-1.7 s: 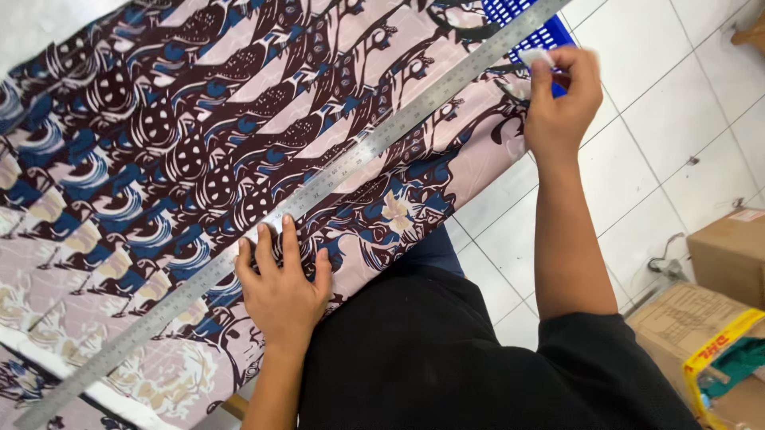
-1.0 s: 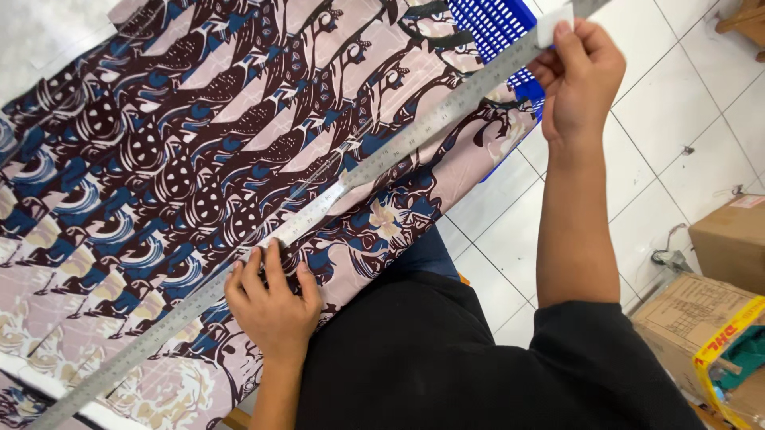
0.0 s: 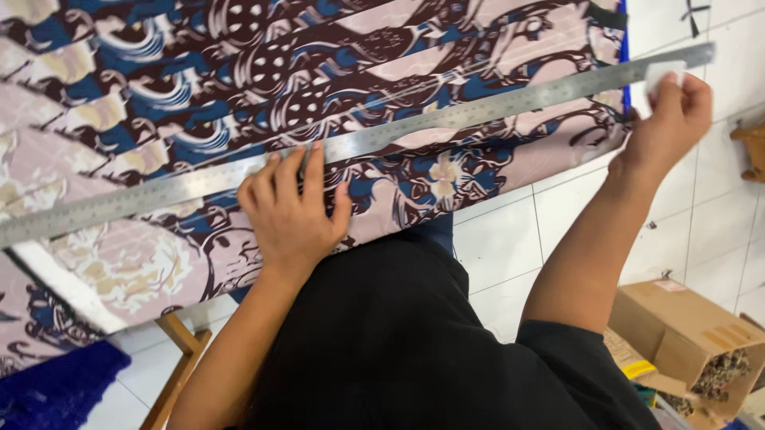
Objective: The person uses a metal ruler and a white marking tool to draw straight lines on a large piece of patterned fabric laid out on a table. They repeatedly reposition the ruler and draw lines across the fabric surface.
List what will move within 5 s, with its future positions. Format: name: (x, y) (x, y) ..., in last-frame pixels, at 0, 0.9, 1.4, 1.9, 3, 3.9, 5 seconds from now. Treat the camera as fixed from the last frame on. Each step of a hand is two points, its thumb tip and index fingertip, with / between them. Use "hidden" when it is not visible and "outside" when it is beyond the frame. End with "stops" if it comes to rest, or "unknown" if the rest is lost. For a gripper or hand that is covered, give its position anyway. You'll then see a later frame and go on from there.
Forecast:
long metal ruler: (382, 135) (299, 185) (315, 168) (288, 174) (301, 171) (323, 132) (301, 141)
white tailor's chalk: (665, 75) hidden hidden (483, 134) (448, 119) (466, 99) (378, 143)
left hand: (340, 183)/(315, 146) (230, 259)/(189, 232) (219, 253)/(184, 229) (210, 253)/(167, 230) (205, 253)/(168, 233) (211, 229)/(160, 208) (215, 232)/(160, 207)

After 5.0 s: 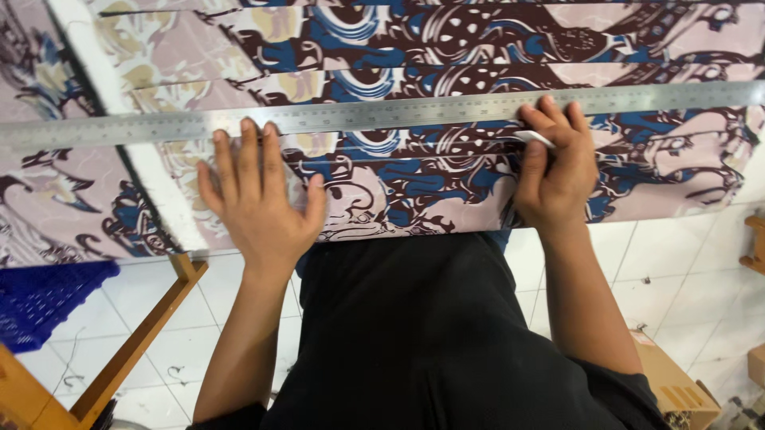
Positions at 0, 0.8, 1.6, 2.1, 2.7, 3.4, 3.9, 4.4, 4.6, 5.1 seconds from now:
long metal ruler: (460, 110) (468, 115) (481, 112) (483, 105) (481, 105) (487, 101) (484, 102) (484, 108) stops
white tailor's chalk: (535, 139) (548, 142) (550, 141) (550, 136) (553, 139) (559, 136) (558, 135) (549, 140) stops
right hand: (539, 136)/(541, 127) (547, 142)/(553, 128) (553, 141)/(558, 129) (552, 136)/(556, 123) (557, 138)/(562, 116) (558, 133)/(570, 118) (557, 133)/(566, 124) (551, 135)/(554, 121) stops

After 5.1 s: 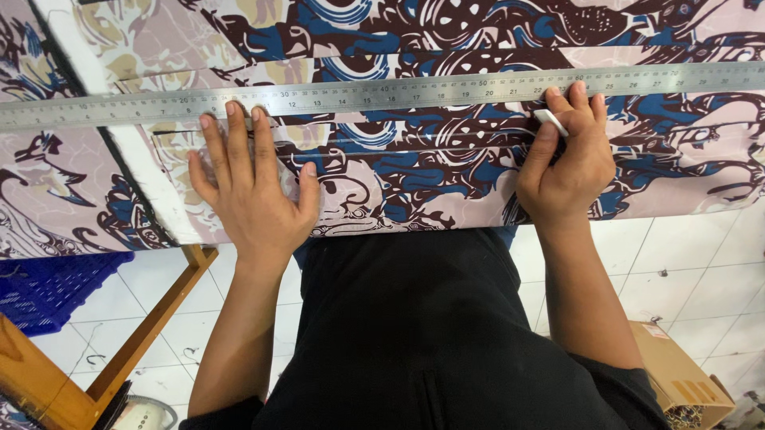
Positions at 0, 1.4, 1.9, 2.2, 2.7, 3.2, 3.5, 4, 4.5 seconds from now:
long metal ruler: (480, 90) (480, 87) (474, 89) (481, 89) (457, 86) (435, 92) (473, 99) (482, 101) (467, 90)
white tailor's chalk: (551, 121) (552, 120) (554, 121) (554, 125) (409, 69) (426, 80) (606, 81) outside (482, 75)
left hand: (307, 163)/(257, 112) (305, 163)/(253, 112) (383, 161)/(342, 101) (442, 157)/(423, 94) (439, 154)/(420, 98) (441, 159)/(425, 104) (447, 164)/(434, 111) (444, 166)/(430, 114) (442, 165)/(412, 109)
right hand: (553, 118)/(560, 102) (554, 117)/(561, 102) (556, 117)/(558, 104) (554, 120)/(562, 100) (424, 72)/(421, 61) (436, 84)/(438, 70) (615, 89)/(619, 83) outside (496, 79)/(497, 70)

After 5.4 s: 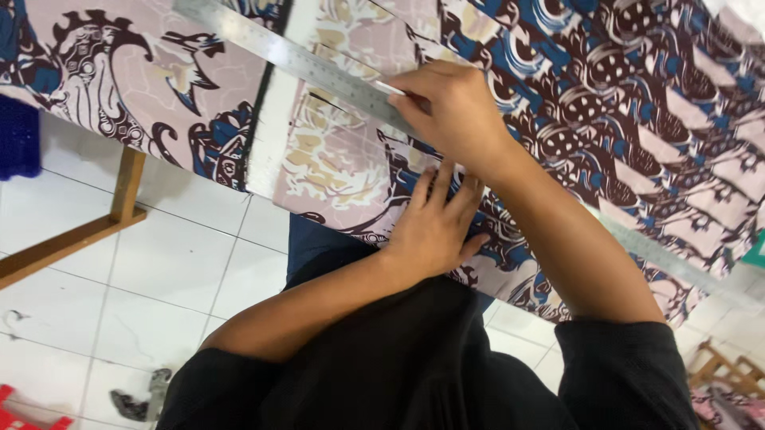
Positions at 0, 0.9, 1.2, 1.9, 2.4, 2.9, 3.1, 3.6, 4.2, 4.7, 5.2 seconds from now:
long metal ruler: (514, 179) (536, 180) (532, 181) (557, 187) (567, 187) (562, 187) (562, 186) (560, 186) (559, 186) (558, 185) (554, 179)
white tailor's chalk: (390, 88) (597, 223) (588, 231) (603, 235) stops
left hand: (484, 238)/(476, 178) (480, 225)/(490, 173) (486, 224)/(493, 175) (491, 218)/(496, 165) (493, 215)/(500, 161) (493, 209)/(495, 160) (490, 207)/(490, 160) stops
right hand: (396, 97)/(393, 82) (592, 222)/(600, 219) (589, 233)/(596, 224) (601, 234)/(611, 227) (606, 233)/(613, 230) (605, 237)/(614, 230) (605, 236)/(613, 230) (605, 236)/(611, 231) (604, 236)/(611, 229) (604, 234)/(610, 232) (603, 232)/(618, 223)

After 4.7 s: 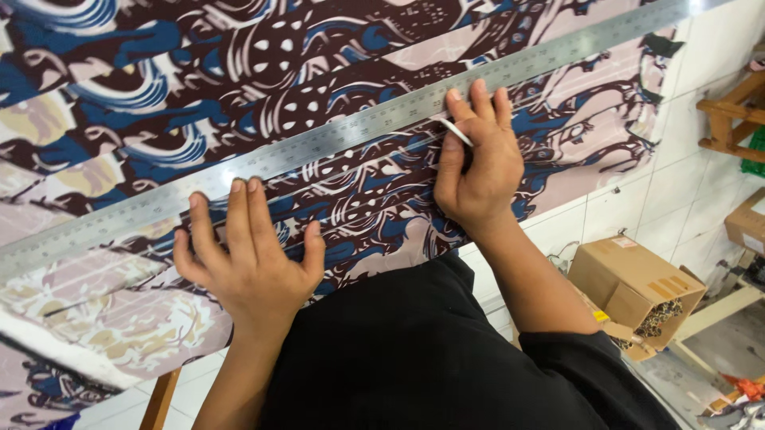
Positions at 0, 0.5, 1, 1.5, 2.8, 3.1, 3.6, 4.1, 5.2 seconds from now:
long metal ruler: (353, 129) (338, 132) (349, 129) (331, 135) (345, 139) (346, 138) (336, 132) (334, 134) (361, 125)
white tailor's chalk: (457, 131) (455, 129) (455, 130) (453, 130) (455, 125) (455, 124) (457, 118) (463, 123) (467, 120)
left hand: (308, 220)/(249, 186) (311, 223)/(249, 184) (311, 224)/(249, 186) (310, 219)/(248, 183) (303, 237)/(242, 198) (303, 239)/(243, 201) (356, 215)/(304, 166) (370, 202)/(320, 147) (374, 196)/(342, 144)
right hand: (457, 128)/(460, 120) (453, 126)/(459, 103) (453, 127)/(460, 104) (452, 127)/(457, 107) (458, 132)/(460, 114) (457, 131)/(460, 113) (455, 119)/(459, 107) (463, 127)/(464, 105) (467, 125)/(472, 108)

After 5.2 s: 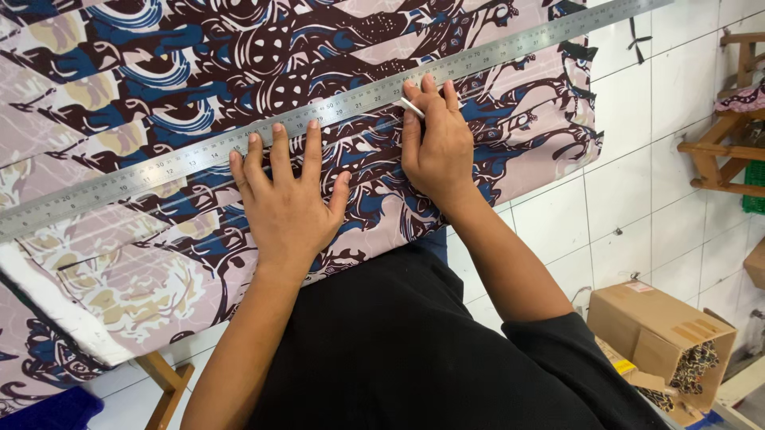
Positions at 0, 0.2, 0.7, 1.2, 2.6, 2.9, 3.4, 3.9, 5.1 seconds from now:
long metal ruler: (329, 111) (328, 110) (306, 121) (301, 125) (305, 120) (288, 129) (281, 139) (264, 147) (324, 123)
white tailor's chalk: (410, 106) (409, 106) (327, 96) (325, 100) (285, 115) (223, 139) (121, 176) (10, 224) hidden
left hand: (344, 172)/(314, 125) (344, 172)/(314, 125) (338, 177)/(305, 127) (338, 181)/(293, 131) (328, 182)/(270, 144) (324, 184)/(247, 152) (319, 193)/(257, 156) (313, 201)/(257, 162) (314, 201)/(260, 153)
right hand: (411, 110)/(412, 97) (410, 108)/(411, 95) (334, 95)/(333, 86) (334, 103)/(328, 93) (296, 119)/(288, 108) (239, 137)/(222, 127) (133, 179)/(115, 170) (30, 223)/(3, 220) (339, 112)/(330, 98)

